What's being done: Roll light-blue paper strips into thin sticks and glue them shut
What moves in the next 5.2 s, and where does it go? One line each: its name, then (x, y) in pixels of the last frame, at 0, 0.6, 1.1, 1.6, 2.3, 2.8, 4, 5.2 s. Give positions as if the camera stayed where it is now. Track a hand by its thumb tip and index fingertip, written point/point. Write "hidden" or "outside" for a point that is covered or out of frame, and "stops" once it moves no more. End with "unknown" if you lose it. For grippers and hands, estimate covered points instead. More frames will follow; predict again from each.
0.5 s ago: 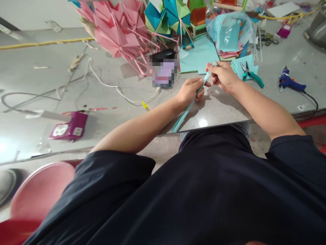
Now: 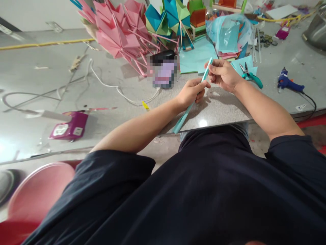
light-blue paper strip: (195, 97) (194, 100) (199, 101) (201, 101) (202, 103) (198, 107) (201, 104) (197, 103)
left hand: (204, 81)/(208, 88) (202, 80)/(208, 88) (205, 85)/(208, 90) (206, 85)/(209, 91) (209, 89)/(208, 93) (206, 84)/(206, 89) (206, 86)/(208, 90) (207, 87)/(205, 92)
right hand: (202, 65)/(207, 68) (201, 67)/(211, 72) (201, 68)/(211, 75) (202, 65)/(212, 75) (200, 70)/(212, 76) (197, 73)/(210, 79) (199, 71)/(208, 79) (205, 63)/(212, 72)

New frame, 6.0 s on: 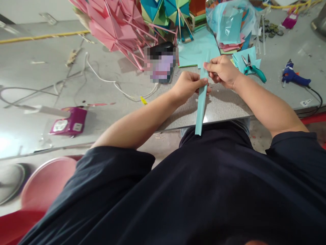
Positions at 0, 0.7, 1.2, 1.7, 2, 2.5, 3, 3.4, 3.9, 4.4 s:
light-blue paper strip: (203, 94) (203, 90) (204, 85) (203, 84) (204, 82) (203, 78) (203, 69) (205, 64) (210, 59) (213, 56)
left hand: (208, 79)/(205, 84) (208, 84)/(206, 84) (210, 81)/(206, 85) (209, 82)/(208, 86) (209, 85)/(208, 89) (209, 83)/(207, 88) (209, 82)/(205, 87) (209, 84)/(206, 87) (212, 87)/(208, 89) (213, 86)/(208, 89)
right hand: (198, 65)/(211, 73) (195, 73)/(210, 76) (192, 73)/(209, 78) (192, 75)/(208, 78) (194, 75)/(209, 78) (191, 66)/(209, 78) (193, 62)/(209, 75) (193, 54)/(209, 73) (199, 47)/(214, 67) (206, 46)/(218, 61)

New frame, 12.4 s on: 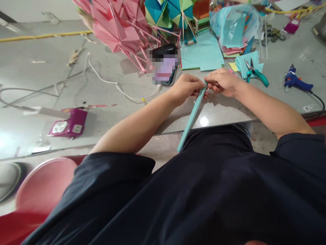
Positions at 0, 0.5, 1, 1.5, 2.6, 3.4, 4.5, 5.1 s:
light-blue paper strip: (193, 116) (186, 113) (190, 115) (189, 115) (194, 109) (198, 108) (203, 102) (203, 99)
right hand: (199, 79)/(207, 80) (200, 79)/(208, 80) (201, 81)/(208, 83) (201, 81)/(207, 84) (198, 79)/(208, 82) (195, 83)/(205, 84) stops

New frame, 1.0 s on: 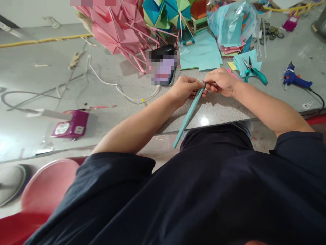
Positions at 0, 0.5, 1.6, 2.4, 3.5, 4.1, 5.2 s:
light-blue paper strip: (190, 114) (188, 114) (193, 109) (197, 108) (202, 101) (202, 98) (203, 92)
right hand: (200, 81)/(206, 83) (200, 81)/(206, 83) (197, 78)/(207, 81) (194, 83)/(204, 84) (192, 83)/(205, 84) (193, 83)/(205, 84) (192, 75)/(206, 83)

